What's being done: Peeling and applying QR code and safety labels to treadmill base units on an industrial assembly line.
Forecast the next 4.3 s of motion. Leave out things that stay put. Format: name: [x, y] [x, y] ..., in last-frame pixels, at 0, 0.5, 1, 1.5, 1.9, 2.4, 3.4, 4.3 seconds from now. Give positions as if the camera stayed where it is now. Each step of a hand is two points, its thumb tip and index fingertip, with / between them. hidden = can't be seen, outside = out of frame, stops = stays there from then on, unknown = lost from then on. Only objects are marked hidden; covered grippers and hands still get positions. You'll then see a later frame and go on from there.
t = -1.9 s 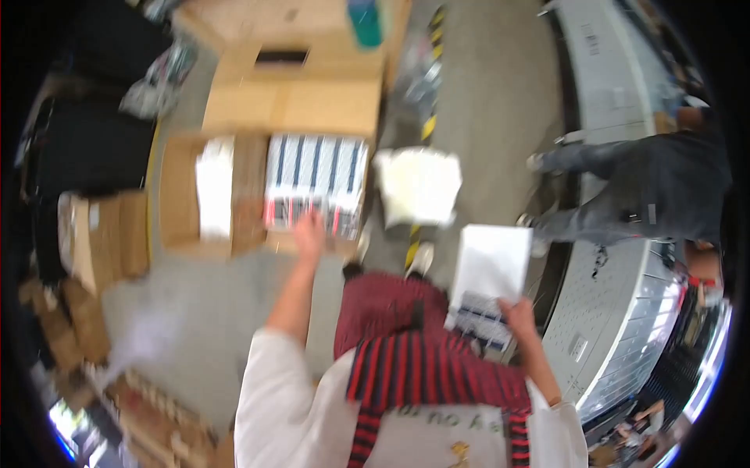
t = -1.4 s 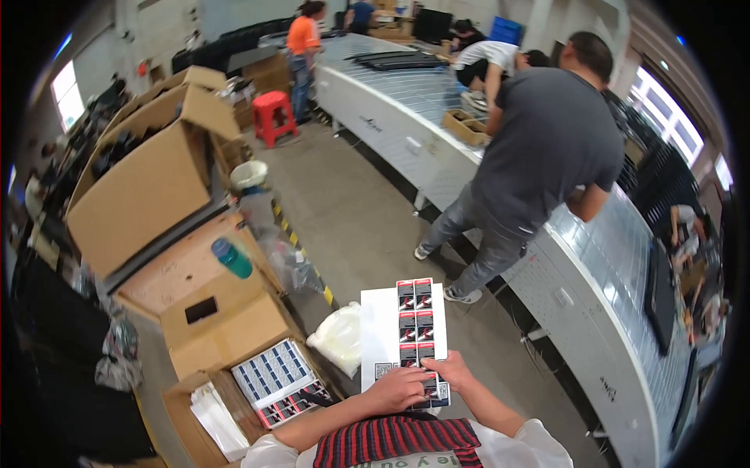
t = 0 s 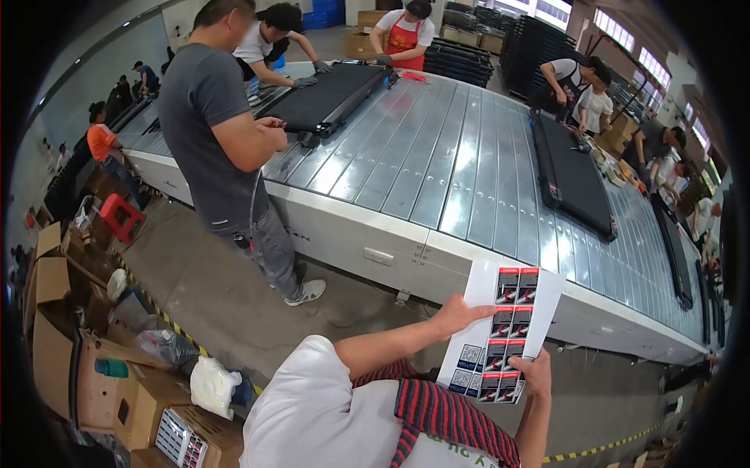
white backing sheet with QR code labels: [486, 330] [427, 329] [257, 379] [182, 375] [144, 311] [119, 271] [91, 227] [28, 279]
strip of red and black safety labels: [510, 333] [436, 340] [271, 398] [195, 391] [153, 325] [124, 282] [90, 234] hidden
left hand: [493, 310]/[494, 300] [410, 328]/[406, 318] [239, 401]/[237, 392] [171, 398]/[168, 391] [131, 332]/[132, 329] [102, 287]/[102, 286] [77, 234]/[78, 232] unknown
right hand: [509, 361]/[517, 340] [458, 350]/[450, 332] [290, 388]/[285, 379] [225, 382]/[225, 380] [175, 315]/[178, 317] [145, 280]/[148, 280] [101, 236]/[101, 240] [58, 237]/[58, 238]

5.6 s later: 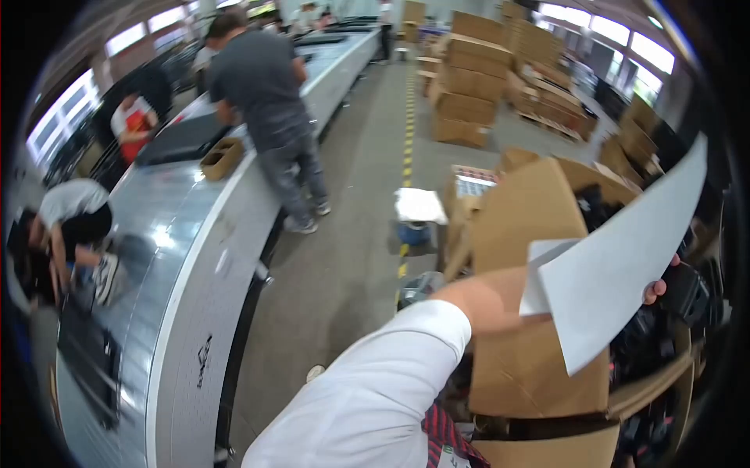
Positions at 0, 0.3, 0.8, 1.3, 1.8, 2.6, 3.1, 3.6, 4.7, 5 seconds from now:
white backing sheet with QR code labels: [621, 260] [393, 218] [227, 271] [183, 356] [154, 380] [130, 388] [161, 317] [396, 267] [586, 269] [581, 266]
strip of red and black safety labels: hidden hidden hidden [165, 335] [164, 395] [140, 396] [185, 367] [421, 213] [573, 242] [571, 237]
black plastic end cap: [686, 292] [453, 203] [237, 241] [179, 323] [151, 368] [130, 364] [117, 361] stops
black plastic end cap: hidden hidden [597, 243] [267, 259] [151, 340] [133, 351] [125, 356] stops
left hand: [643, 240]/[665, 250] [401, 175]/[437, 166] [250, 215]/[261, 222] [169, 333]/[177, 332] [145, 387]/[148, 383] [124, 404]/[126, 404] [156, 301]/[164, 291] [422, 228]/[440, 248] [595, 254]/[595, 255] [589, 245]/[588, 240]

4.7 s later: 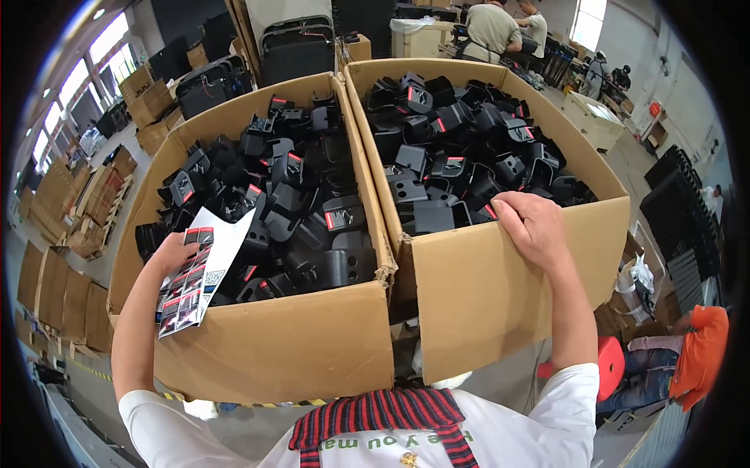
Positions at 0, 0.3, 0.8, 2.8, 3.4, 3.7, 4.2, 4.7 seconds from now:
white backing sheet with QR code labels: [213, 260] [213, 261] [151, 218] outside outside outside outside outside
strip of red and black safety labels: [185, 281] [183, 276] [147, 239] outside outside outside outside outside
left hand: [197, 249]/[200, 245] [190, 252]/[187, 250] [128, 198]/[133, 192] outside outside outside outside outside
right hand: [502, 202]/[502, 202] [505, 195]/[507, 193] [495, 173]/[498, 163] unknown

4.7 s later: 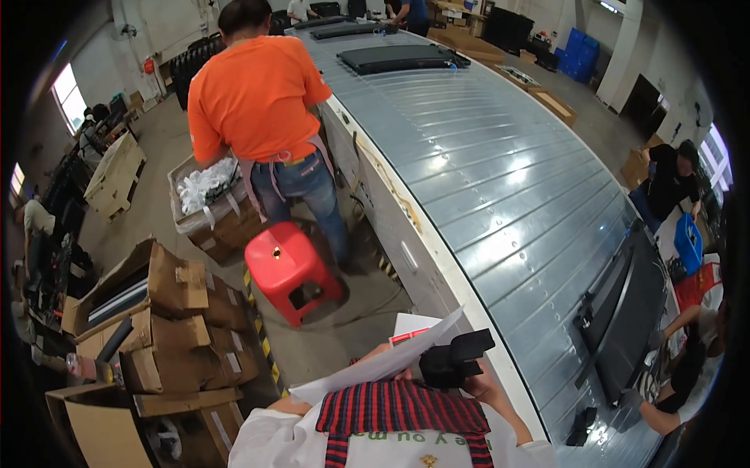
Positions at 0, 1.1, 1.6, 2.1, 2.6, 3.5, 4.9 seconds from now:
white backing sheet with QR code labels: [381, 360] [324, 273] [326, 279] [356, 291] [440, 347] hidden hidden
strip of red and black safety labels: [409, 337] hidden hidden [359, 279] [429, 373] hidden hidden
black plastic end cap: [439, 367] [414, 124] [383, 100] [383, 100] [383, 100] hidden hidden
black plastic end cap: [471, 349] hidden [394, 65] hidden hidden hidden hidden
left hand: [404, 354]/[417, 362] [331, 242]/[341, 246] [326, 255]/[337, 258] [367, 285]/[368, 294] outside unknown
right hand: [458, 361]/[455, 357] [396, 137]/[399, 140] [441, 215]/[440, 216] [509, 387]/[506, 390] [444, 452]/[445, 448] outside unknown

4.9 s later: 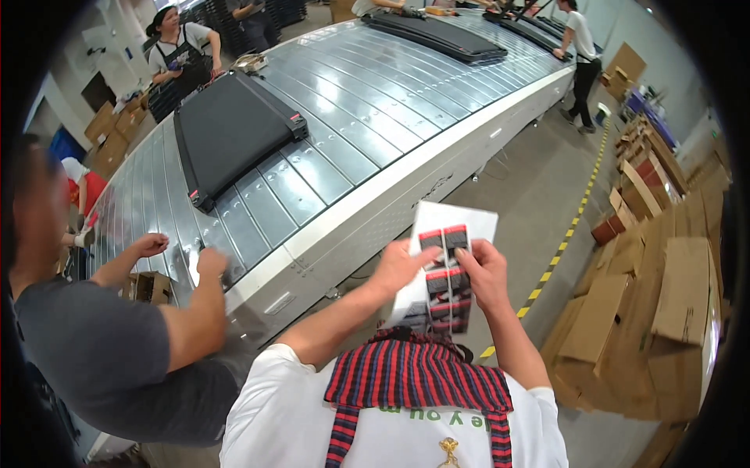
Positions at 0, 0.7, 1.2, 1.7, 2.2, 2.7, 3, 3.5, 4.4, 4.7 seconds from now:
white backing sheet with QR code labels: [443, 252] [363, 154] [341, 122] [421, 73] [454, 63] [524, 84] [523, 64] [500, 41] [479, 28] [477, 35]
strip of red and black safety labels: [446, 281] [390, 139] [356, 111] [420, 78] [432, 76] [501, 85] [517, 80] [505, 61] [495, 47] [493, 51]
left hand: [437, 253]/[437, 250] [347, 142]/[347, 144] [324, 111]/[323, 114] [411, 76]/[409, 80] [432, 70]/[433, 75] [505, 84]/[502, 85] [524, 82]/[522, 84] [512, 63]/[510, 62] [501, 49]/[499, 49] [502, 53]/[499, 55]
right hand: [461, 253]/[460, 251] [377, 120]/[375, 125] [347, 92]/[345, 98] [422, 59]/[419, 63] [472, 71]/[473, 67] [539, 83]/[538, 86] [548, 75]/[550, 67] [529, 58]/[529, 52] [509, 44]/[506, 38] [510, 52]/[505, 47]

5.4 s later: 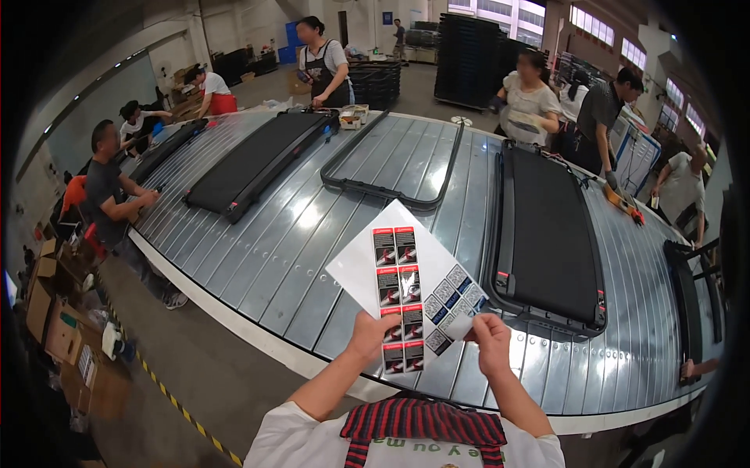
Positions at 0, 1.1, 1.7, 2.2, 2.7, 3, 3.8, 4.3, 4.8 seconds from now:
white backing sheet with QR code labels: [416, 281] [446, 300] [420, 294] [415, 286] [463, 311] [492, 323] [443, 337] [485, 298] [486, 300]
strip of red and black safety labels: [400, 301] [450, 321] [427, 316] [425, 300] [436, 299] [464, 315] [460, 338] [506, 304] [506, 306]
left hand: [403, 317]/[403, 300] [440, 342]/[434, 331] [424, 331]/[419, 322] [402, 320]/[408, 309] [418, 323]/[416, 311] [452, 338]/[450, 326] [438, 320]/[438, 320] [484, 285]/[485, 283] [486, 286]/[487, 284]
right hand: [475, 321]/[470, 324] [438, 350]/[433, 346] [419, 345]/[414, 341] [487, 309]/[511, 281] [482, 321]/[496, 290] [515, 327]/[528, 301] [526, 272]/[526, 277] [510, 267]/[512, 270] [509, 268]/[509, 271]

